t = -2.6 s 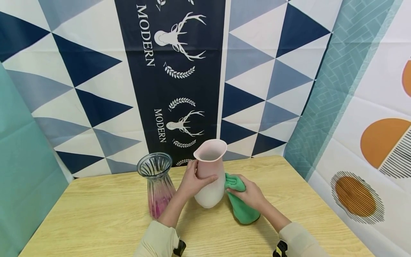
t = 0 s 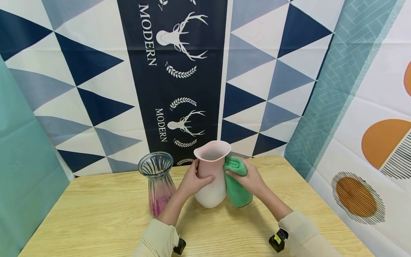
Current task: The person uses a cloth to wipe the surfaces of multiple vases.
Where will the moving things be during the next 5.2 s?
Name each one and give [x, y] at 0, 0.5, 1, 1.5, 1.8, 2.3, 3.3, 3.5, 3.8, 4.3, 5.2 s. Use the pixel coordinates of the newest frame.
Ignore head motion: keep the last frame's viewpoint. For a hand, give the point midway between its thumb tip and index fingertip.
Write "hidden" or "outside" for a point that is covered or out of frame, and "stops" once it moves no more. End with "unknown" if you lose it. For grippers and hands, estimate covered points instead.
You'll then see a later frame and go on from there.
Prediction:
green cloth: [238, 183] [239, 187] [240, 192] [242, 198] [243, 200] [244, 201] [245, 196] [244, 190] [242, 182] [239, 179] [238, 181]
right hand: [235, 165] [235, 170] [236, 175] [237, 180] [237, 183] [237, 184] [240, 178] [241, 172] [240, 164] [238, 160] [235, 162]

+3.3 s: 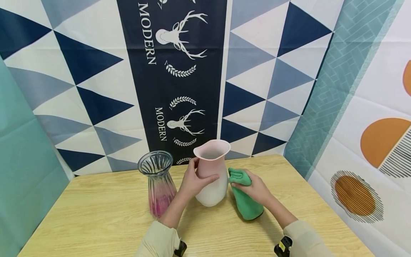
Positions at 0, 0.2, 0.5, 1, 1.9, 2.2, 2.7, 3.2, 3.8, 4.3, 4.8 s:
green cloth: [244, 195] [244, 189] [241, 180] [239, 178] [238, 180] [239, 183] [240, 187] [242, 195] [243, 198] [243, 198] [242, 187]
right hand: [240, 177] [241, 171] [239, 163] [237, 159] [235, 161] [235, 165] [236, 171] [237, 179] [237, 183] [238, 180] [239, 169]

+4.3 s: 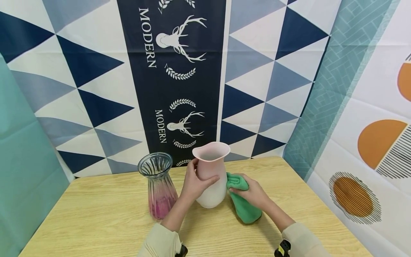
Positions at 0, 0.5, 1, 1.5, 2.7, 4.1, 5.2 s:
green cloth: [242, 199] [241, 188] [238, 181] [237, 181] [239, 188] [243, 200] [241, 185]
right hand: [237, 182] [238, 170] [236, 163] [234, 162] [235, 172] [236, 184] [237, 169]

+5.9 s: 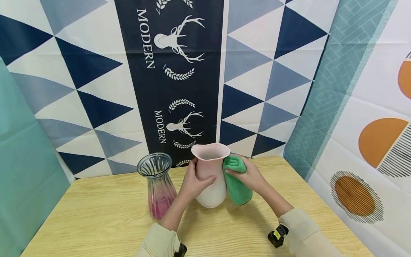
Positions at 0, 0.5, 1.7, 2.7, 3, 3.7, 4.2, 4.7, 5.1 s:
green cloth: [238, 181] [237, 181] [239, 193] [242, 201] [243, 201] [243, 198] [242, 184] [237, 179] [236, 180]
right hand: [234, 163] [234, 163] [234, 176] [235, 185] [235, 186] [237, 182] [238, 166] [233, 162] [232, 162]

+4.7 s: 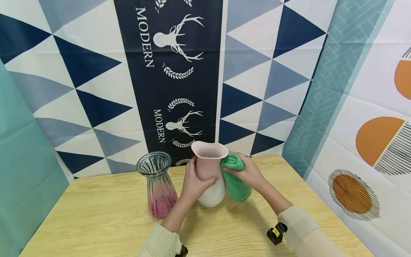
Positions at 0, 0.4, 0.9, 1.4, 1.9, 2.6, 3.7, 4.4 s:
green cloth: [236, 178] [235, 178] [236, 183] [238, 190] [239, 195] [240, 198] [238, 187] [233, 176]
right hand: [232, 161] [231, 161] [231, 167] [232, 174] [233, 180] [234, 184] [234, 171] [230, 159]

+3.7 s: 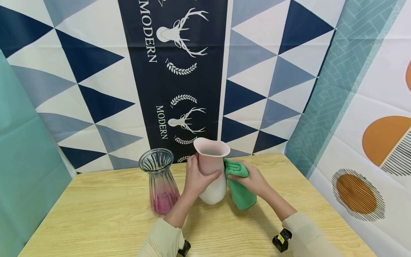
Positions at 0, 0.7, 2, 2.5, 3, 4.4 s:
green cloth: [240, 185] [236, 174] [238, 183] [239, 189] [240, 193] [236, 175]
right hand: [236, 169] [233, 157] [233, 169] [234, 174] [234, 178] [234, 158]

